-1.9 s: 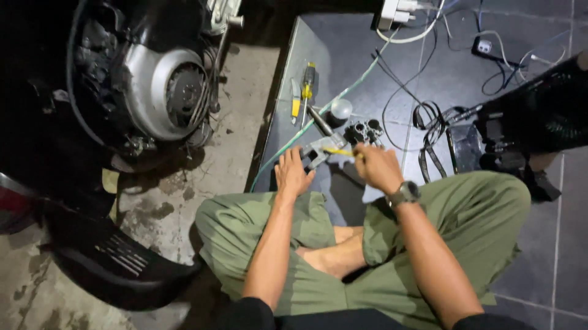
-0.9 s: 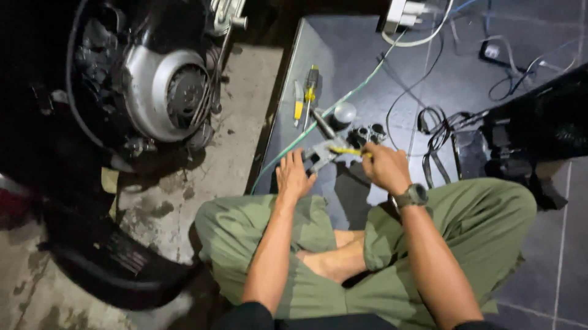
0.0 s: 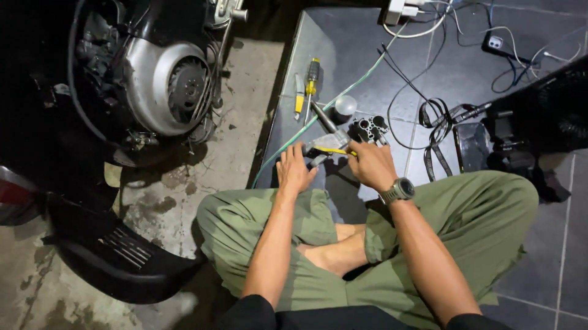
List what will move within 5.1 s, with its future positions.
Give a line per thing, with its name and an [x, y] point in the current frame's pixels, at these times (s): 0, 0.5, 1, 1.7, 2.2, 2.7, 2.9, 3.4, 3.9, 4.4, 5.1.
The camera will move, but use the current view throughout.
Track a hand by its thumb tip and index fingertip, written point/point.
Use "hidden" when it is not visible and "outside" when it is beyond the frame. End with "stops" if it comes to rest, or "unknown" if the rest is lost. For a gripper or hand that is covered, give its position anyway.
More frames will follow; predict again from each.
small yellow brush: [337, 151] [352, 148] [349, 152] [341, 150] [352, 146] [351, 145] [348, 145] [356, 144] [345, 143] [351, 147] [354, 145]
right hand: [351, 158]/[350, 153] [369, 155]/[366, 152] [363, 158]/[363, 155] [357, 157]/[355, 154] [368, 153]/[367, 150] [368, 152]/[365, 149] [363, 150]/[361, 147] [372, 150]/[371, 147] [356, 151]/[356, 148] [364, 157]/[368, 156] [365, 156]/[369, 155]

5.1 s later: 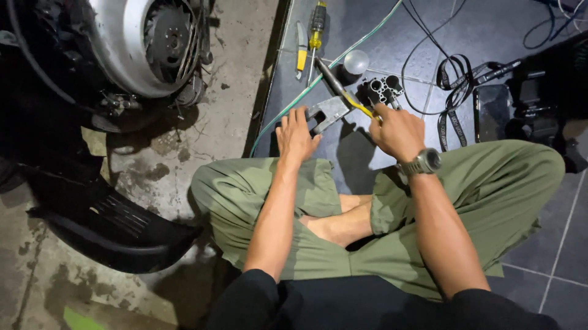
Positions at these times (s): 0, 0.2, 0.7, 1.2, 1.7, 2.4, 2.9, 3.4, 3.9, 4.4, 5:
right hand: [374, 120]/[378, 119] [370, 118]/[375, 119] [368, 110]/[369, 106] [373, 115]/[377, 112] [373, 118]/[377, 115] [377, 114]/[380, 111] [371, 121]/[371, 112] [368, 125]/[368, 120] [367, 121]/[368, 115] [367, 129]/[367, 122] [363, 125]/[365, 118]

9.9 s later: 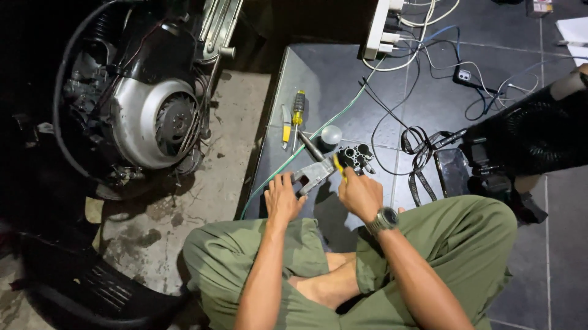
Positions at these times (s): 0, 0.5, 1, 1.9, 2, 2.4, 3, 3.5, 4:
small yellow brush: [339, 166] [338, 167] [338, 170] [334, 168] [338, 163] [333, 164] [331, 168] [333, 160] [328, 163]
right hand: [346, 183]/[346, 177] [345, 186]/[345, 178] [347, 190]/[346, 179] [342, 187]/[341, 176] [343, 181]/[342, 170] [339, 186]/[337, 173] [338, 190]/[335, 175] [340, 183]/[337, 169] [337, 183]/[333, 169]

